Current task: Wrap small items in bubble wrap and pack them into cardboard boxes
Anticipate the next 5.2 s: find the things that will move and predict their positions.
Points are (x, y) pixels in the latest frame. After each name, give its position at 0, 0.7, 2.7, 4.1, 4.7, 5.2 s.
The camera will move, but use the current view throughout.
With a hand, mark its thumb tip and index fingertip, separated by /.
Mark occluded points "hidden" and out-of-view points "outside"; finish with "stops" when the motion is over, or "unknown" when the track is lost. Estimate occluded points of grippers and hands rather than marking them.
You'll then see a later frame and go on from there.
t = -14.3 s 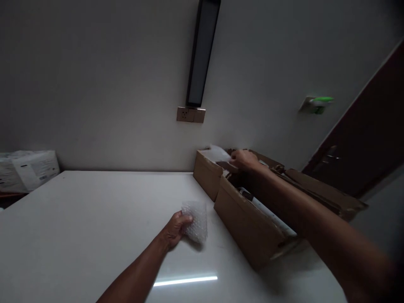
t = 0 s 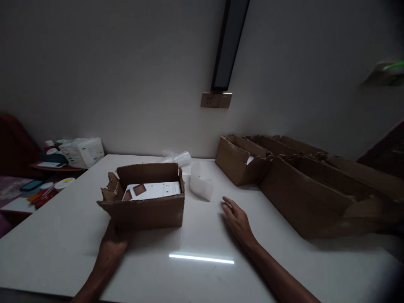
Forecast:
open cardboard box holding a white package: (146, 200) (163, 196) (176, 186) stops
bubble wrap piece: (201, 184) (211, 201) (218, 202) (215, 227) (214, 247) (210, 262)
left hand: (131, 226)/(125, 213) (145, 220)/(141, 208) (144, 207)/(140, 204) (161, 240)/(160, 218) (203, 254)/(205, 235) (200, 282)/(208, 266)
right hand: (224, 205)/(222, 197) (226, 212)/(223, 209) (203, 213)/(200, 199) (225, 240)/(221, 243) (245, 278)/(239, 259) (224, 284)/(212, 270)

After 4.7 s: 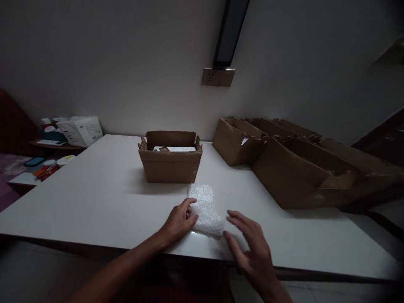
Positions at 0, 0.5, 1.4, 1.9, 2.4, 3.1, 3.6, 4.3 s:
open cardboard box holding a white package: (171, 159) (171, 159) (171, 159) (171, 159) (171, 159) (181, 162) stops
bubble wrap piece: (204, 211) (199, 220) (198, 233) (198, 218) (210, 174) (145, 143) (150, 144) (152, 142)
left hand: (194, 216)/(197, 203) (190, 234)/(198, 223) (194, 236)/(188, 202) (197, 237)/(187, 198) (159, 187)/(156, 166) (154, 170)/(148, 157) (155, 170)/(149, 157) (156, 173)/(151, 159)
right hand: (227, 231)/(224, 217) (209, 236)/(201, 227) (203, 233)/(198, 209) unknown

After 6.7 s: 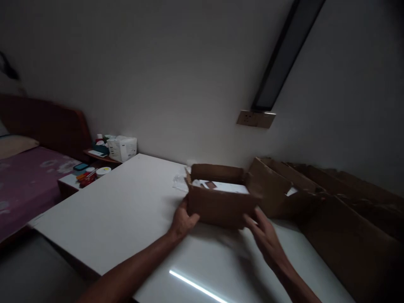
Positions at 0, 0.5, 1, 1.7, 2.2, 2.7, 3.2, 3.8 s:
open cardboard box holding a white package: (221, 199) (179, 206) (138, 180) (135, 152) stops
bubble wrap piece: (164, 198) (154, 205) hidden hidden hidden hidden hidden hidden
left hand: (196, 216)/(194, 196) (154, 243)/(147, 219) unknown
right hand: (242, 215)/(240, 206) (199, 210)/(200, 196) (153, 204)/(159, 188) (158, 195)/(158, 183) (159, 194)/(158, 186) (159, 195)/(156, 190) (179, 230)/(180, 229) (269, 181)/(274, 179)

